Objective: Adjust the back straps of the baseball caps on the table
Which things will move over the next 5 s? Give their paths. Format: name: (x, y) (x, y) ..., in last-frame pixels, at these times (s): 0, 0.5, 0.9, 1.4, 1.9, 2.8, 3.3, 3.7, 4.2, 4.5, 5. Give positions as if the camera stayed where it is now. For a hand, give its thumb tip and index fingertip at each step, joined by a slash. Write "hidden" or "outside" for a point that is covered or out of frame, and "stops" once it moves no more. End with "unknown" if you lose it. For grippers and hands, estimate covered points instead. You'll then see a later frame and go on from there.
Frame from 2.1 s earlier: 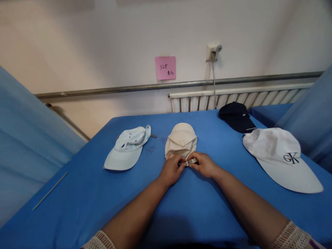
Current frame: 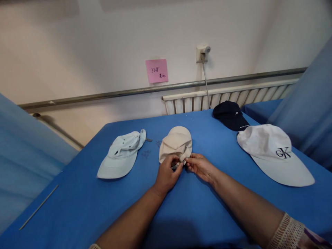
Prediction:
left hand: (182, 164)/(180, 160) (182, 164)/(181, 160) (181, 165)/(180, 161) (183, 167)/(184, 163) (185, 168)/(186, 163) (182, 168)/(184, 163) (180, 163)/(182, 158) (181, 164)/(182, 159) (182, 165)/(182, 159) (181, 165)/(181, 158) (183, 167)/(184, 162)
right hand: (185, 160)/(185, 158) (185, 158)/(187, 159) (183, 161)/(188, 160) (183, 161)/(188, 161) (185, 159)/(189, 163) (181, 165)/(187, 166) (181, 164)/(187, 166) (179, 164)/(186, 166) (180, 164)/(186, 166) (180, 165)/(183, 166) (188, 157)/(186, 154)

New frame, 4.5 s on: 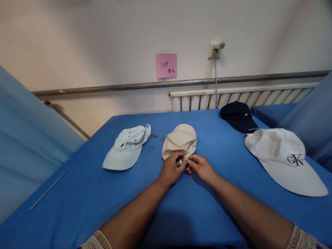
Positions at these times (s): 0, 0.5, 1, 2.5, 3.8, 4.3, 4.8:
left hand: (186, 162)/(186, 155) (188, 164)/(189, 160) (185, 161)/(185, 156) (188, 165)/(187, 163) stops
right hand: (185, 162)/(187, 164) (194, 155)/(192, 151) (191, 158)/(190, 153) (191, 158)/(194, 160) (188, 160)/(192, 161) stops

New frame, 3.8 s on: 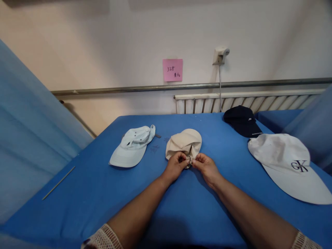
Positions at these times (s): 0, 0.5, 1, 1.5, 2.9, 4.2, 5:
left hand: (191, 160)/(186, 161) (189, 161)/(187, 162) (190, 159)/(188, 163) (191, 160)/(189, 164) (190, 163)/(191, 158) (187, 159)/(192, 155) (191, 166)/(192, 164)

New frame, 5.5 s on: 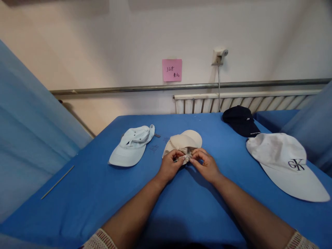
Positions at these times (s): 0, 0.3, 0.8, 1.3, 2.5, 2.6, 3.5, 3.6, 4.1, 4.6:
beige baseball cap: (183, 145) (183, 145) (183, 144) (184, 144) (187, 147) (186, 147) (187, 147) (187, 146) (186, 149) (188, 149)
left hand: (186, 158)/(185, 157) (187, 161)/(187, 159) (188, 161)/(188, 158) (186, 159)/(188, 158) (188, 172)/(190, 167) (188, 173)/(188, 169) (177, 169)/(180, 166) (176, 168)/(177, 169) (175, 162)/(175, 163) (177, 161)/(176, 165)
right hand: (191, 160)/(192, 161) (189, 161)/(190, 163) (193, 159)/(192, 160) (196, 159)/(194, 158) (205, 161)/(199, 163) (207, 160)/(201, 161) (192, 171)/(193, 167) (194, 170)/(193, 167) (194, 166)/(193, 168) (197, 164)/(194, 163)

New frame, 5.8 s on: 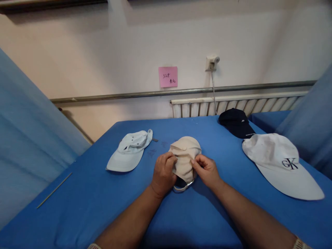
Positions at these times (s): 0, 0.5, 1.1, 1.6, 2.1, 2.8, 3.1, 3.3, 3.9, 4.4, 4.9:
beige baseball cap: (185, 158) (186, 156) (183, 156) (181, 156) (181, 159) (180, 167) (177, 168) (179, 159) (183, 148) stops
left hand: (175, 166)/(177, 163) (174, 162)/(174, 155) (167, 156)/(167, 159) (163, 152)/(162, 155) (160, 150)/(161, 152) (159, 154)/(158, 156) (153, 150)/(153, 151) (146, 147)/(146, 148) (166, 161)/(171, 157) (167, 158)/(170, 157) (169, 154)/(169, 155)
right hand: (192, 161)/(196, 168) (195, 155)/(198, 162) (193, 159)/(197, 165) (198, 153)/(198, 151) (195, 163)/(196, 164) (206, 155)/(208, 156) (201, 156)/(204, 161) (205, 151)/(204, 154) stops

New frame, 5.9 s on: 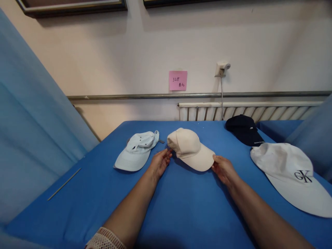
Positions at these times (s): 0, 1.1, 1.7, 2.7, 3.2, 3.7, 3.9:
beige baseball cap: (189, 148) (186, 150) (188, 147) (214, 122) (214, 125) (215, 128) (215, 128)
left hand: (168, 149)/(168, 151) (171, 152)/(172, 151) (169, 152)/(168, 150) (178, 155)/(178, 153) (179, 156)/(179, 154) (173, 154)/(172, 151) (153, 147)/(152, 141)
right hand: (211, 155)/(212, 158) (208, 157)/(208, 157) (211, 156)/(210, 155) (223, 139)/(225, 139) unknown

